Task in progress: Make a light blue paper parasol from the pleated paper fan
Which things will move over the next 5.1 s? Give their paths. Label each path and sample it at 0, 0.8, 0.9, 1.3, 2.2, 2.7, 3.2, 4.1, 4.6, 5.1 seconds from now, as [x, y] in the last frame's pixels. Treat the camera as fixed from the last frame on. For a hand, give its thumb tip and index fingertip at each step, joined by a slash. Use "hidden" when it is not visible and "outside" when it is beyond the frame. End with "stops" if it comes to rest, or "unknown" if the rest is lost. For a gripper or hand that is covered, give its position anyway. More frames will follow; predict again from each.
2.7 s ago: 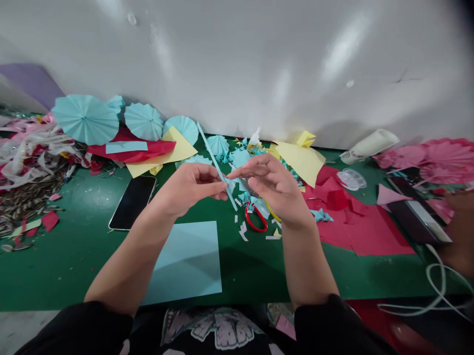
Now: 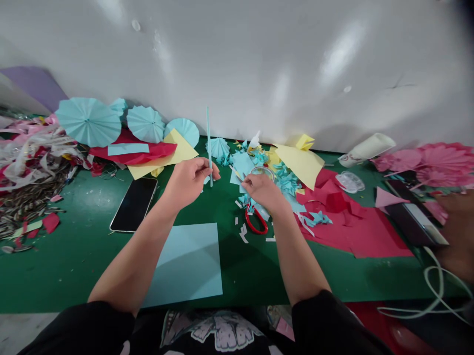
thin rolled light blue paper stick: [210, 147] [214, 194] [214, 198] [215, 203] stops
white tape roll: [261, 173] [252, 168] [244, 171] [238, 182] [223, 170] [234, 179] [238, 173] [236, 167] [227, 166] [225, 168]
right hand: [244, 183]/[244, 187] [258, 175]/[254, 174] [256, 173]/[251, 173] [251, 175]/[243, 176] [227, 197]/[232, 153] [233, 189]/[237, 158] [249, 172]/[247, 157] [227, 190]/[239, 150] [233, 180]/[238, 162] [232, 179]/[234, 170]

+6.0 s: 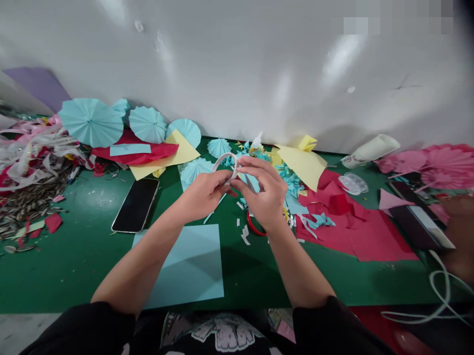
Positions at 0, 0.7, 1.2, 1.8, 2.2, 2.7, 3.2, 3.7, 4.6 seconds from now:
white tape roll: [225, 170] [224, 186] [230, 178] [228, 182] [223, 172] [226, 176] [225, 175] [227, 175] [257, 176]
left hand: [228, 185]/[230, 192] [219, 169]/[221, 165] [240, 190]/[236, 180] [230, 193]/[234, 193] [229, 182]/[227, 188] [230, 185]/[229, 198] [228, 183]/[226, 195] [223, 183]/[218, 198] [216, 203]/[213, 204]
right hand: [236, 179]/[237, 172] [239, 185]/[231, 171] [238, 177]/[238, 174] [244, 178]/[240, 183] [245, 180]/[243, 185] [238, 183]/[231, 184] [236, 181]/[231, 183] [236, 184]/[233, 188] [260, 179]/[255, 163]

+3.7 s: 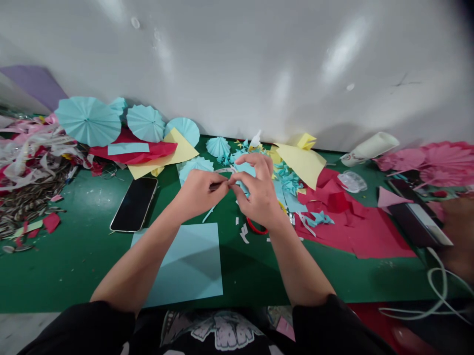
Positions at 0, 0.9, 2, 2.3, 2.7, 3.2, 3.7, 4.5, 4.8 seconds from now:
thin rolled light blue paper stick: [210, 211] [217, 202] [220, 175] [222, 175] [223, 176] [210, 167] [209, 166] [226, 202] [233, 187]
white tape roll: [225, 174] [256, 175] hidden hidden hidden [261, 184] stops
left hand: [221, 181]/[216, 196] [214, 202]/[211, 203] [231, 184]/[229, 185] [239, 186]/[234, 186] [238, 188]/[234, 188] [239, 180]/[232, 185] [222, 162]/[223, 175] [241, 193]/[245, 195] [239, 191]/[242, 201]
right hand: [234, 182]/[230, 187] [259, 178]/[254, 161] [249, 182]/[243, 159] [246, 190]/[246, 161] [246, 187]/[246, 162] [246, 185]/[248, 155] [242, 189]/[240, 157] [258, 182]/[258, 181] [260, 186]/[262, 185]

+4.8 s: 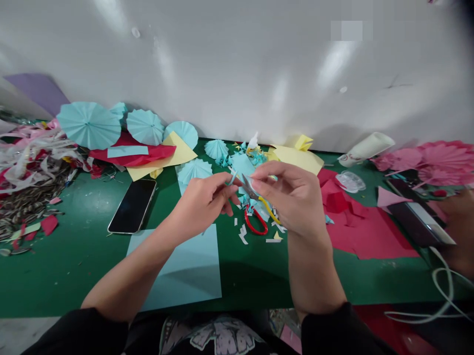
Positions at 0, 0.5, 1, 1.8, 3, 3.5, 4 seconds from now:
thin rolled light blue paper stick: [229, 183] [234, 187] [197, 206] [195, 214] [192, 216] stops
left hand: [235, 188]/[238, 198] [235, 189]/[239, 188] [219, 208]/[217, 213] [212, 215]/[211, 218] [213, 217]/[216, 221] [215, 216]/[216, 220] [239, 186]/[234, 174]
right hand: [254, 181]/[255, 179] [254, 181]/[256, 154] [246, 186]/[243, 157] [253, 181]/[246, 166] [271, 194]/[273, 166] [273, 187]/[275, 161] [277, 168]/[298, 132]

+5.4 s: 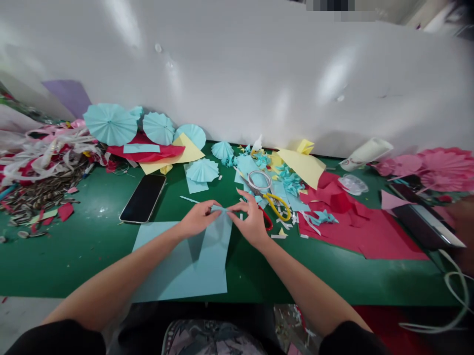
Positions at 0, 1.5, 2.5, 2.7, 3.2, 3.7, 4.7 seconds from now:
narrow light blue paper sheet: [217, 233] [216, 245] [217, 244] [216, 247] [215, 243] [216, 248] [212, 236]
left hand: [221, 211]/[221, 212] [222, 215]/[221, 220] [221, 214]/[222, 218] [221, 218]/[222, 222] [219, 213]/[217, 220] [221, 217]/[220, 223] [222, 220]/[222, 207]
right hand: [229, 212]/[236, 188] [226, 217]/[231, 198] [226, 215]/[233, 200] [223, 219]/[230, 202] [227, 216]/[234, 198] stops

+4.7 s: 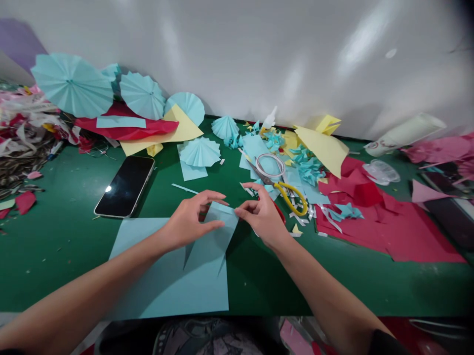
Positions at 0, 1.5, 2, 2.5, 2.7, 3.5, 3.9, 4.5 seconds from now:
narrow light blue paper sheet: [210, 240] [198, 264] [196, 265] [198, 264] [198, 264] [207, 261] [209, 257] [217, 254]
left hand: [224, 218]/[224, 201] [219, 224]/[218, 221] [218, 223]/[218, 221] [218, 222]/[218, 222] [218, 223]/[218, 223] [221, 218]/[221, 216] stops
right hand: [234, 210]/[241, 187] [227, 229]/[227, 223] [232, 229]/[230, 213] [231, 231]/[229, 217] [231, 230]/[229, 217] [234, 209]/[234, 224] [231, 210]/[235, 223] [234, 215]/[233, 220]

